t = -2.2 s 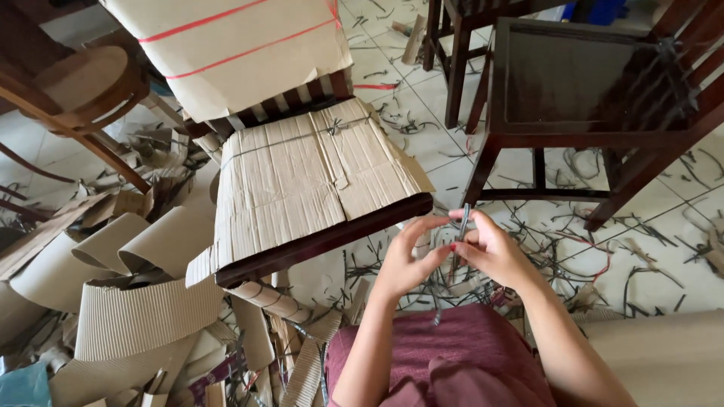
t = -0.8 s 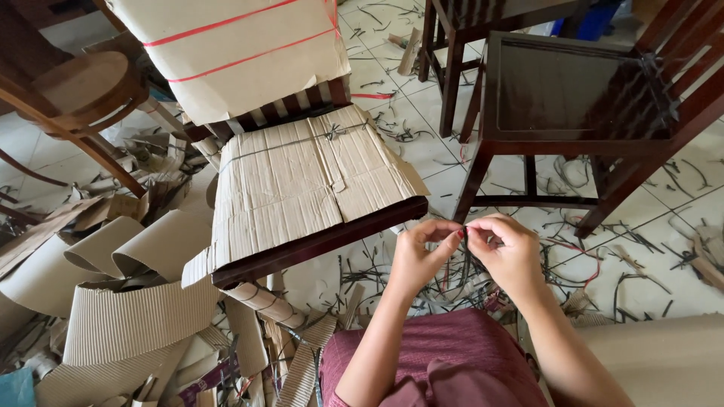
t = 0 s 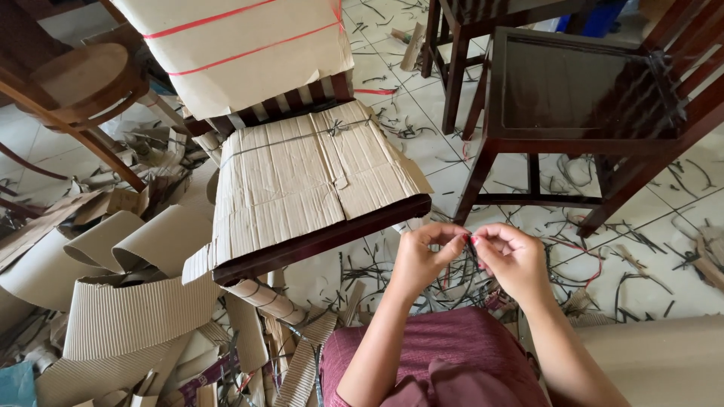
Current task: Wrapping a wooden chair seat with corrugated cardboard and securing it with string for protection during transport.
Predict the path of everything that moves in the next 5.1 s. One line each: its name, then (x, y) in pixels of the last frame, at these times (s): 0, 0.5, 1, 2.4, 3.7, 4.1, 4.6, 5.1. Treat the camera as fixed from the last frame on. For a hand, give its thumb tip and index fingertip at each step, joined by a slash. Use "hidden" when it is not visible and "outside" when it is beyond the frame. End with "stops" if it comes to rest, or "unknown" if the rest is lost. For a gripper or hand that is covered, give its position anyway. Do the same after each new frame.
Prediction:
grey plastic string: (469, 241) (472, 241) (470, 243) (456, 230) (459, 258) (455, 235) (456, 260) (461, 248)
left hand: (466, 239)/(467, 232) (474, 245)/(468, 236) (473, 245)/(470, 239) (401, 213)/(408, 221) (444, 271)/(455, 272) (407, 220)/(412, 224) (429, 235)/(432, 228) (427, 227)/(437, 225)
right hand: (477, 241)/(476, 243) (481, 242)/(476, 242) (479, 244)/(477, 242) (519, 221)/(511, 228) (476, 269)/(472, 257) (487, 246)/(484, 261) (475, 283)/(480, 270) (495, 248)/(494, 239)

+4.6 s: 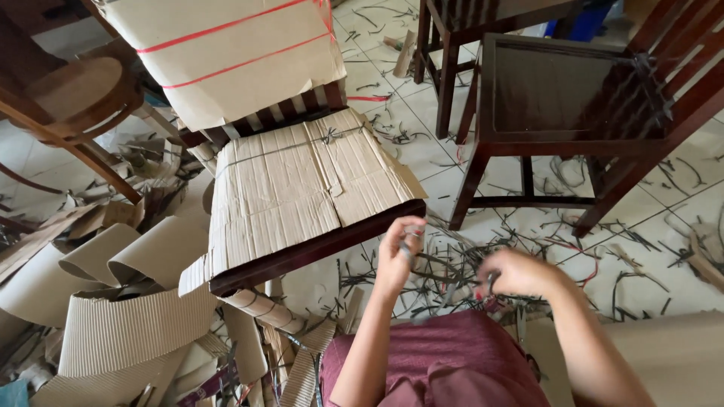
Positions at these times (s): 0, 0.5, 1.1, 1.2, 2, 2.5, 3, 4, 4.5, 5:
grey plastic string: (452, 266) (456, 254) (453, 255) (451, 256) (441, 244) (458, 248) (468, 226) (466, 243) (452, 250) (468, 261)
left hand: (424, 242)/(427, 235) (422, 234)/(432, 232) (424, 249)/(428, 250) (414, 244)/(421, 243) (390, 226)/(402, 230) (428, 272)/(431, 259) (407, 254)/(403, 242) (426, 239)/(430, 231) (382, 229)/(386, 227) (370, 226)/(370, 223)
right hand: (472, 288)/(476, 275) (491, 253)/(489, 244) (472, 281)/(471, 262) (467, 288)/(469, 273) (470, 271)/(472, 262) (480, 250)/(481, 245) (494, 241)/(502, 246) (525, 241)/(513, 251) (483, 277)/(494, 263) (482, 289)/(489, 292)

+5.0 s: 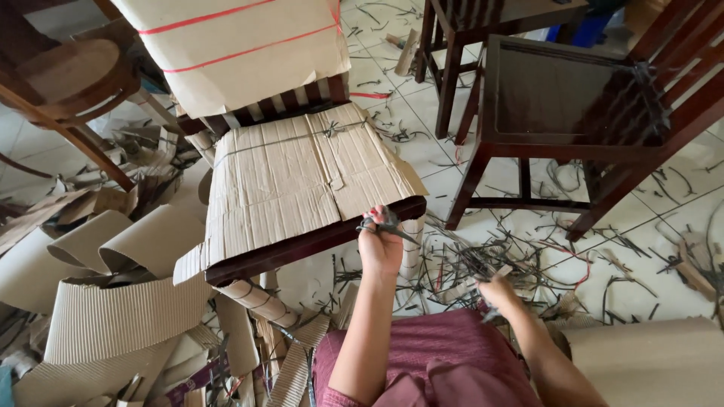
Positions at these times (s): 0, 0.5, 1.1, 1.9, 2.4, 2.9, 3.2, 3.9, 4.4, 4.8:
grey plastic string: (466, 260) (475, 202) (476, 241) (474, 233) (451, 224) (462, 217) (461, 227) (455, 226) (455, 216) (467, 213)
left hand: (371, 221)/(371, 218) (427, 275)/(429, 223) (453, 315)/(453, 241) (468, 234)/(470, 224) (445, 202)/(449, 203) (461, 215)/(454, 192) (459, 226)/(443, 193) (458, 236)/(444, 201) (435, 220)/(426, 202) (437, 223)/(441, 236)
right hand: (478, 289)/(484, 292) (464, 214)/(467, 231) (463, 245)/(471, 255) (461, 260)/(471, 275) (483, 296)/(470, 239) (464, 239)/(463, 227) (464, 240)/(462, 235) (461, 234)/(464, 233) (491, 214)/(485, 213) (513, 200)/(506, 202)

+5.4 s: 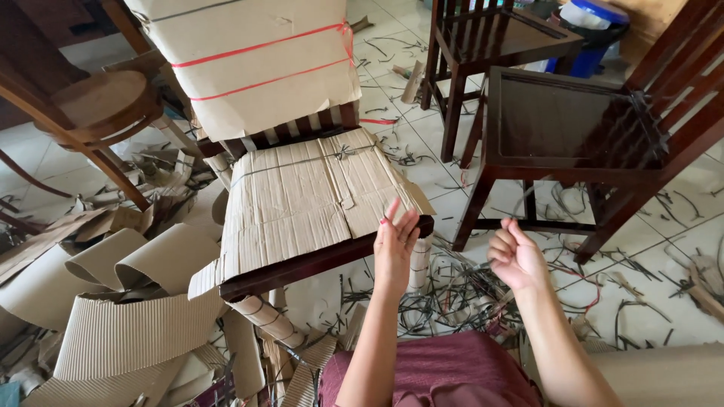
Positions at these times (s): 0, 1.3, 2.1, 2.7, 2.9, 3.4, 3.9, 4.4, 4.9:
grey plastic string: (458, 225) (445, 239) (439, 238) (434, 235) (444, 235) (458, 250) (441, 246) (450, 255) (456, 245)
left hand: (384, 218)/(399, 201) (390, 226)/(416, 221) (435, 231)/(447, 229) (393, 222)/(406, 214) (408, 225)/(412, 209) (425, 228)/(442, 228) (430, 229)/(447, 236) (450, 235)/(458, 243) (448, 232)/(457, 227)
right hand: (512, 221)/(509, 221) (490, 244)/(482, 247) (477, 263)/(464, 225) (488, 242)/(483, 239) (501, 231)/(500, 232) (527, 229)/(525, 230) (452, 263)/(442, 238) (457, 265)/(448, 242) (462, 250)/(459, 246)

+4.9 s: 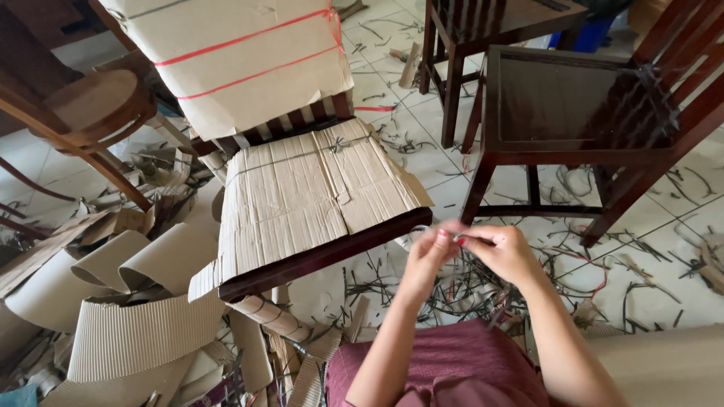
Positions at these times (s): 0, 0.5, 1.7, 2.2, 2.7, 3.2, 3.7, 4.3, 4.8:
grey plastic string: (452, 236) (452, 224) (449, 236) (458, 225) (404, 223) (435, 233) (455, 221) (495, 221) (466, 216)
left hand: (443, 224)/(453, 218) (408, 223)/(415, 204) (442, 225)/(448, 230) (438, 222)/(449, 213) (403, 213)/(419, 214) (404, 216)/(416, 199) (397, 217)/(411, 206) (389, 224)/(389, 209) (419, 231)/(427, 229)
right hand: (460, 241)/(456, 237) (495, 222)/(483, 219) (469, 238)/(458, 227) (481, 220)/(469, 213) (473, 253)/(473, 214) (449, 244)/(445, 247) (495, 228)/(487, 235) (552, 203)/(555, 209) (531, 207)/(533, 212)

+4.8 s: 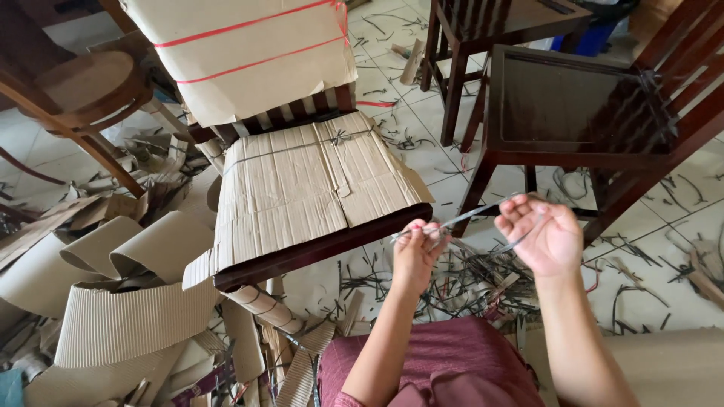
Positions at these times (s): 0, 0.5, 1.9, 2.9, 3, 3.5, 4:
grey plastic string: (469, 214) (461, 184) (444, 161) (428, 200) (427, 204) (431, 172) (351, 158)
left hand: (420, 227)/(428, 226) (391, 205)/(402, 202) (412, 314)/(413, 305) (428, 210)/(432, 218) (432, 208)/(436, 216) (407, 250)/(409, 259) (359, 222)/(357, 231)
right hand: (535, 207)/(538, 212) (527, 146)/(523, 155) (494, 14)/(500, 42) (440, 193)/(420, 170) (437, 195)/(426, 196) (454, 100)/(439, 100) (409, 108)/(396, 113)

